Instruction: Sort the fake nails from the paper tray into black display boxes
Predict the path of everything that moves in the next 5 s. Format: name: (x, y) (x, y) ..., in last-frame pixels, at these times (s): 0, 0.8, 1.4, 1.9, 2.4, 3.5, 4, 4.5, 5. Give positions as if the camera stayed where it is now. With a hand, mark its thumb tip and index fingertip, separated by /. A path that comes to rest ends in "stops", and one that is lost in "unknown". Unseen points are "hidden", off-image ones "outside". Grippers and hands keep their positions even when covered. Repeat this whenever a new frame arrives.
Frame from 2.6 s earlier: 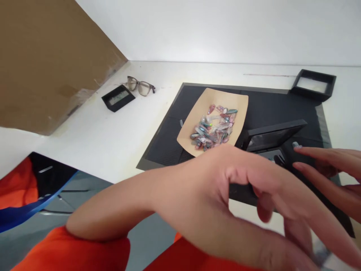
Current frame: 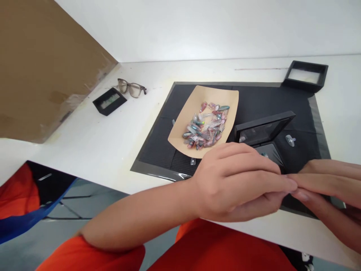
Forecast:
gray decorated fake nail: hidden (296, 200) (291, 191) (288, 185) (285, 180) hidden hidden hidden (273, 157)
left hand: (285, 186)/(291, 189) (285, 189)/(296, 188) (272, 179)/(282, 177) (276, 182)/(288, 178) (285, 186)/(280, 188) (285, 190)/(295, 189) (304, 204)/(305, 212) (303, 233)/(298, 236) (297, 245)/(269, 236)
right hand: (296, 183)/(286, 198) (280, 177)/(286, 201) (296, 189)/(277, 192) (291, 186)/(284, 177) (298, 190)/(281, 183) unknown

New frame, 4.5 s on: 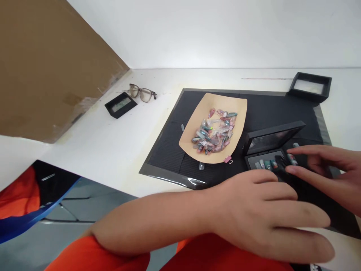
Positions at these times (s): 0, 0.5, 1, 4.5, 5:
teal and yellow fake nail: hidden hidden hidden (300, 264) (285, 195)
left hand: (317, 241)/(311, 245) (311, 254)/(281, 244) (320, 254)/(289, 248) (290, 242)/(274, 250) (283, 235)/(271, 215)

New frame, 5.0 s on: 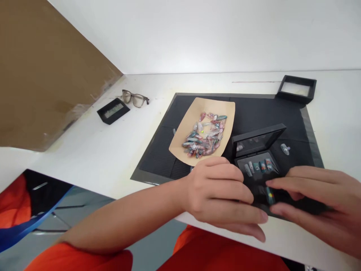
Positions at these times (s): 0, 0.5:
teal and yellow fake nail: (270, 196) (259, 188)
left hand: (268, 235)/(256, 216) (261, 221)/(254, 209)
right hand: (275, 206)/(267, 194) (267, 191)/(254, 184)

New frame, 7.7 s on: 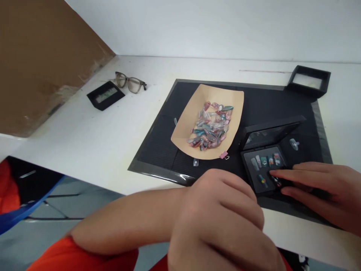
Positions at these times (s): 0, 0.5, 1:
dark jeweled fake nail: (276, 181) (267, 178) (266, 177)
right hand: (284, 188)/(264, 176) (276, 187)/(263, 180) (284, 185)/(268, 178)

